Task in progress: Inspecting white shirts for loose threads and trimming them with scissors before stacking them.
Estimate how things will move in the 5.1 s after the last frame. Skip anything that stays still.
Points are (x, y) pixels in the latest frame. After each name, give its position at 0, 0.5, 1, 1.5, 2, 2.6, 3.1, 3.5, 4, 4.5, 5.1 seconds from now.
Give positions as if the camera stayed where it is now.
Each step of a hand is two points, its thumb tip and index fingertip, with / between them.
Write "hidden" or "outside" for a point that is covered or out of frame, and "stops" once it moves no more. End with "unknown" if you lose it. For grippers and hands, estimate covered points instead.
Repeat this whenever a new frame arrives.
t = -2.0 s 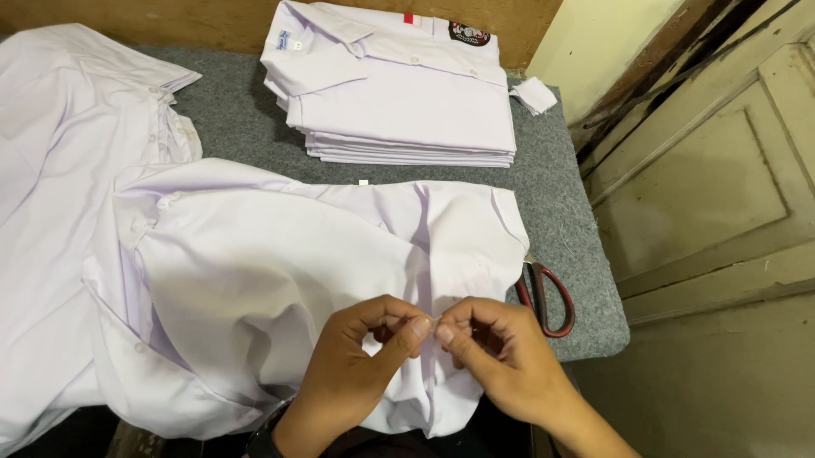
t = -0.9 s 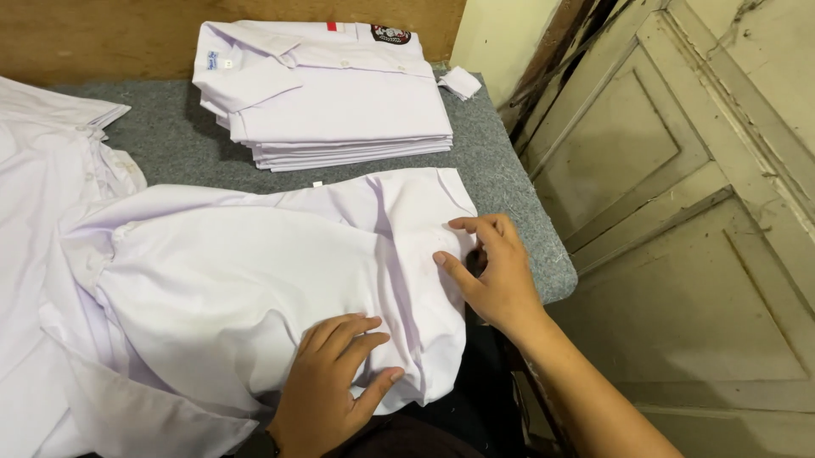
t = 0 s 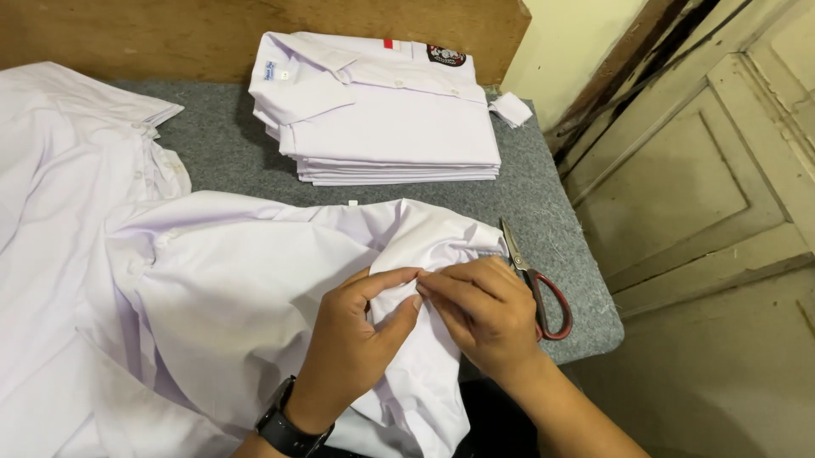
white shirt: (280, 312) (285, 291) (292, 290) (292, 304) (295, 302) (298, 301) (307, 297) stops
red-handled scissors: (526, 279) (526, 279) (526, 279) (522, 281) (541, 290) (543, 307) (533, 302) (521, 292) (507, 284) (501, 283) (497, 282)
left hand: (416, 301)/(421, 271) (457, 275)/(462, 252) (450, 272)/(452, 268) (430, 268)/(418, 285) (418, 262)/(406, 280) (424, 249)/(418, 271) (435, 228)/(433, 262) (443, 225)/(439, 256) (445, 225)/(443, 257) stops
right hand: (426, 285)/(423, 276) (461, 263)/(462, 264) (486, 255)/(482, 259) (523, 325)/(540, 284) (549, 324)/(545, 279) (545, 351)/(543, 290) (534, 338)/(532, 281) (519, 330)/(520, 271) (505, 322)/(506, 263) (500, 316)/(500, 263) (495, 319)/(500, 264)

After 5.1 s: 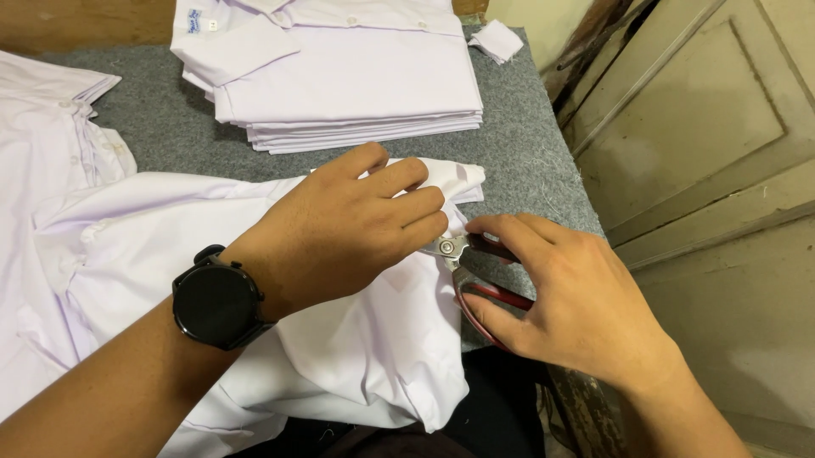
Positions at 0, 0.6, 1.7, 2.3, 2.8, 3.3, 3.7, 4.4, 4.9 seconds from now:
red-handled scissors: (469, 258) (465, 257) (482, 260) (478, 258) (474, 256) (465, 261) (460, 265) (543, 244) (543, 265)
left hand: (397, 200)/(403, 232) (395, 196)/(401, 230) (391, 195)/(388, 229) (391, 195)/(388, 228) (401, 201)/(398, 230) (395, 195)/(391, 233) (394, 192)/(389, 222) (407, 284)/(404, 295) (458, 316)/(455, 328)
right hand: (468, 300)/(473, 235) (469, 293)/(473, 233) (484, 294)/(488, 241) (482, 292)/(486, 237) (471, 298)/(482, 230) (465, 304)/(479, 237) (461, 309)/(467, 245) (542, 268)/(556, 229) (469, 325)/(469, 309)

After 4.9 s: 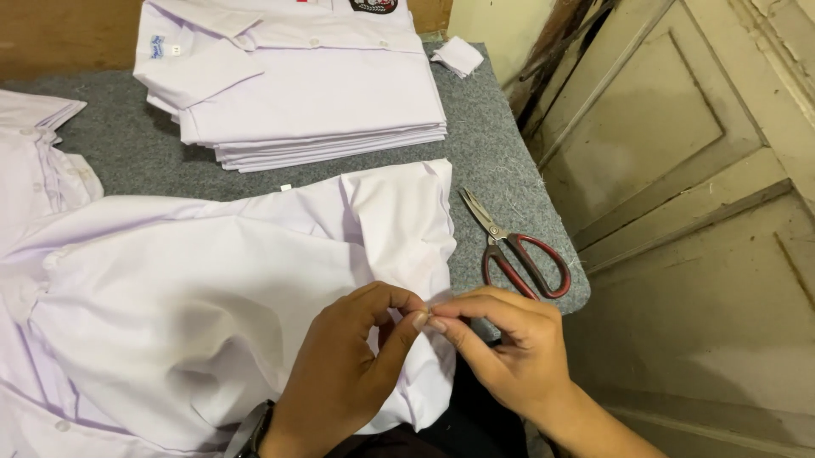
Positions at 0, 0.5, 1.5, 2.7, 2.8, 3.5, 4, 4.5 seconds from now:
white shirt: (236, 312) (236, 312) (226, 330) (224, 316) (228, 315) (239, 311) (225, 316) (235, 313)
left hand: (424, 315)/(423, 327) (329, 323)/(336, 328) (165, 357)/(160, 352) (270, 403)/(200, 302) (239, 387)/(209, 308) (229, 403)/(242, 334) (220, 394)/(223, 353) (214, 353)/(221, 329)
right hand: (436, 323)/(436, 308) (600, 224)/(592, 250) (421, 223)/(441, 179) (230, 343)/(248, 359) (216, 413)/(244, 422) (268, 361)/(265, 363) (265, 389)/(257, 357) (285, 302)/(290, 301)

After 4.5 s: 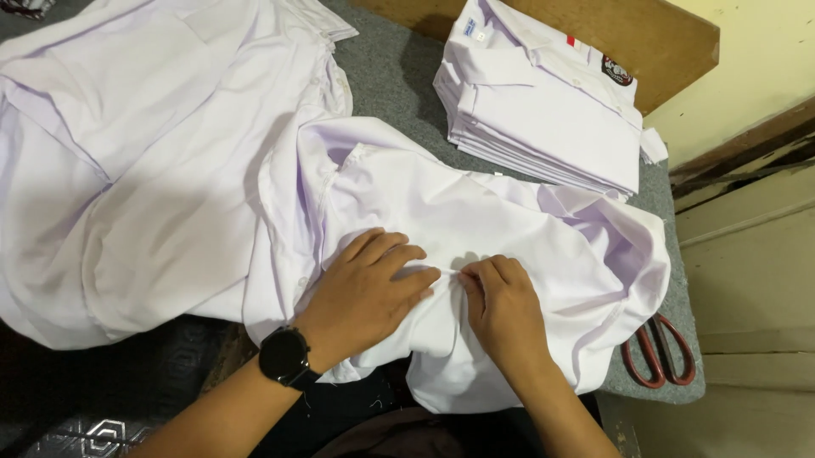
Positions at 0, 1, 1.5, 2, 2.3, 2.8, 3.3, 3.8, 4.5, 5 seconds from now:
white shirt: (452, 265) (451, 264) (457, 271) (470, 264) (465, 262) (452, 255) stops
left hand: (423, 288)/(427, 271) (410, 334)/(427, 269) (404, 270)/(394, 261) (424, 210)/(430, 182) (451, 330)/(453, 251) (429, 346)/(432, 245) (430, 343)/(428, 242) (430, 343)/(427, 242) (429, 311)/(428, 244) (427, 308)/(426, 243)
right hand: (465, 274)/(467, 275) (408, 386)/(413, 389) (611, 310)/(645, 276) (627, 207)/(656, 167) (506, 309)/(508, 271) (453, 275)/(460, 250) (459, 246)/(460, 249) (482, 292)/(475, 274) (477, 336)/(483, 353) (442, 357)/(438, 352)

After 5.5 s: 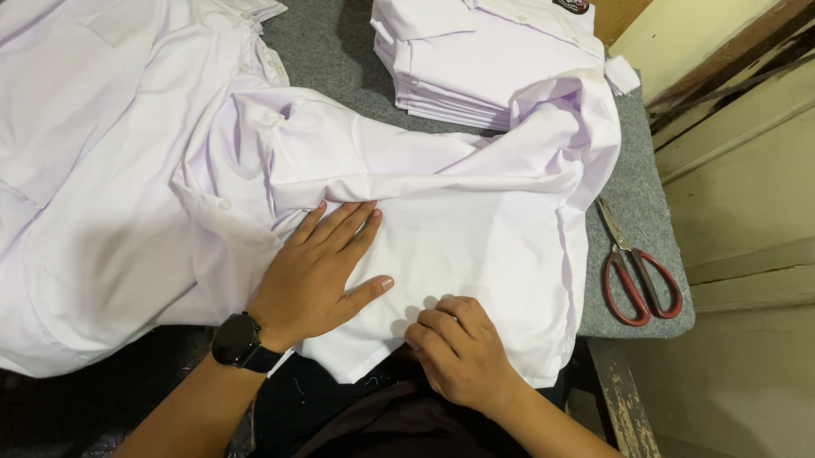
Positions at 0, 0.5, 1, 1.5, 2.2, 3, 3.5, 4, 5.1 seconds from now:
left hand: (390, 281)/(380, 215) (388, 285)/(380, 218) (368, 294)/(376, 220) (354, 291)/(357, 214) (556, 291)/(569, 243) (569, 321)/(578, 250) (567, 324)/(581, 248) (564, 320)/(579, 249) (572, 324)/(580, 249)
right hand: (415, 332)/(412, 329) (397, 430)/(380, 404) (568, 311)/(578, 292) (565, 287)/(568, 269) (578, 276)/(583, 265) (571, 282)/(573, 285) (592, 343)/(576, 316) (567, 291)/(570, 292) (580, 272)/(575, 271)

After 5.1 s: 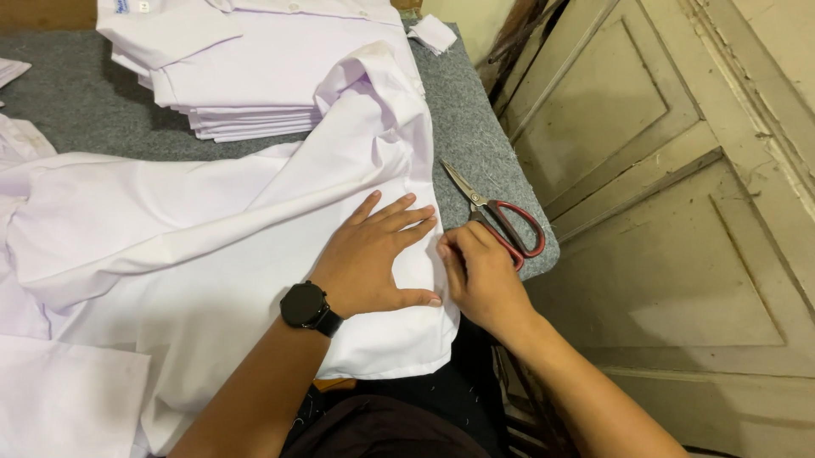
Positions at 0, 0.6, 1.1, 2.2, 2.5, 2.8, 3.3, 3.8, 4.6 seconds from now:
white shirt: (223, 258) (223, 258) (225, 256) (241, 257) (240, 258) (242, 256) (241, 256) (241, 258) (250, 255)
red-handled scissors: (488, 211) (488, 211) (497, 223) (500, 255) (487, 251) (476, 247) (476, 247) (469, 247) (495, 241)
left hand: (441, 303)/(433, 224) (423, 254)/(431, 223) (423, 239)/(434, 232) (434, 221)/(423, 230) (433, 221)/(434, 221) (434, 221)/(433, 221) (436, 221)/(434, 221) (435, 219)/(434, 220) (428, 194)/(423, 201)
right hand: (443, 246)/(440, 246) (460, 237)/(456, 241) (507, 260)/(516, 230) (510, 279)/(507, 246) (495, 273)/(490, 239) (480, 268)/(477, 233) (480, 269)/(478, 235) (471, 270)/(472, 230) (493, 268)/(499, 227)

